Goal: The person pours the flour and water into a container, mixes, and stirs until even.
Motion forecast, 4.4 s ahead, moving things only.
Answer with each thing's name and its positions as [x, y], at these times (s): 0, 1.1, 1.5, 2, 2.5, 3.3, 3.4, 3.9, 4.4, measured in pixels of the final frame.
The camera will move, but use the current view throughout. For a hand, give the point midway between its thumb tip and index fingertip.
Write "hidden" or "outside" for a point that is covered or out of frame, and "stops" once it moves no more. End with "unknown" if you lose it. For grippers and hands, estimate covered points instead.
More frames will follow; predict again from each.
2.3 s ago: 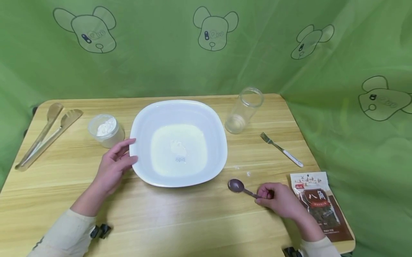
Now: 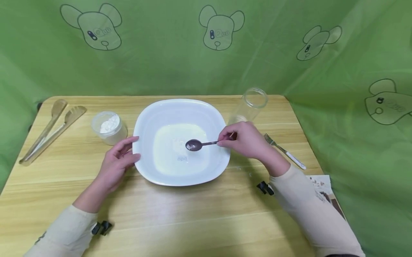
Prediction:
dark metal spoon: [205, 144] [202, 144] [195, 144] [192, 147] [190, 148] [201, 144] [197, 143] [194, 142] [192, 138]
right hand: [229, 143] [220, 138] [214, 141] [212, 142] [211, 142] [219, 140] [217, 139] [214, 138] [212, 135]

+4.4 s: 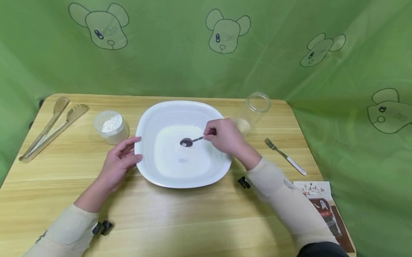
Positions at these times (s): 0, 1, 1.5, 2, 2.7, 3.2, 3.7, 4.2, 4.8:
dark metal spoon: [195, 140] [197, 140] [196, 146] [189, 150] [197, 137] [200, 135] [198, 136] [195, 136] [192, 135]

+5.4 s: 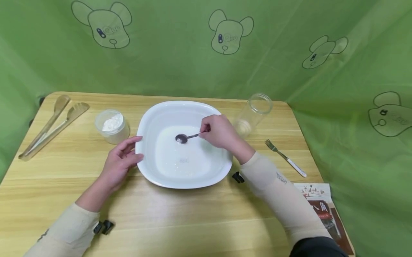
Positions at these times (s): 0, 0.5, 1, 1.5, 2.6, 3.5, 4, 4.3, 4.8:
dark metal spoon: [191, 136] [182, 141] [180, 149] [196, 151] [184, 158] [200, 149] [202, 147] [197, 158] [197, 157]
right hand: [211, 135] [202, 140] [202, 145] [216, 144] [207, 149] [220, 142] [221, 140] [219, 146] [218, 145]

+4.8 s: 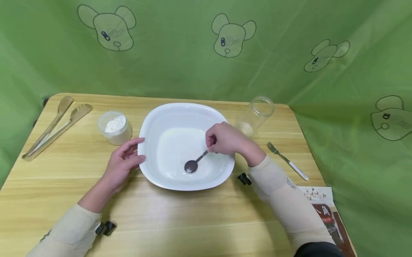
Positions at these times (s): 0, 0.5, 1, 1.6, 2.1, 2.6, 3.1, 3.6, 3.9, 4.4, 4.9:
dark metal spoon: [199, 159] [194, 163] [190, 162] [203, 163] [210, 160] [212, 159] [212, 157] [213, 155] [210, 145] [207, 154] [207, 152]
right hand: [219, 147] [216, 151] [214, 150] [224, 150] [229, 148] [232, 146] [232, 146] [233, 143] [230, 139] [227, 143] [228, 141]

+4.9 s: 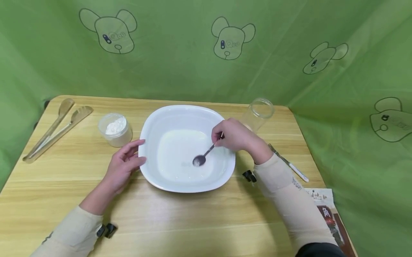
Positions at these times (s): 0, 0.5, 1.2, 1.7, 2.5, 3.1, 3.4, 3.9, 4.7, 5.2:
dark metal spoon: [207, 153] [205, 153] [206, 151] [205, 147] [203, 134] [198, 140] [194, 142] [212, 138] [213, 140] [208, 140]
right hand: [228, 143] [226, 144] [225, 141] [224, 139] [222, 132] [219, 135] [217, 136] [233, 133] [233, 135] [230, 135]

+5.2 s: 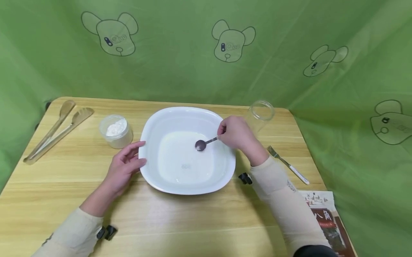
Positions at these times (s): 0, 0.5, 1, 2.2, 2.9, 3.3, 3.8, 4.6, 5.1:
dark metal spoon: [209, 141] [197, 145] [194, 152] [216, 149] [217, 158] [209, 160] [204, 158] [193, 165] [193, 161]
right hand: [231, 137] [220, 141] [217, 145] [233, 143] [234, 148] [227, 149] [222, 150] [211, 156] [213, 153]

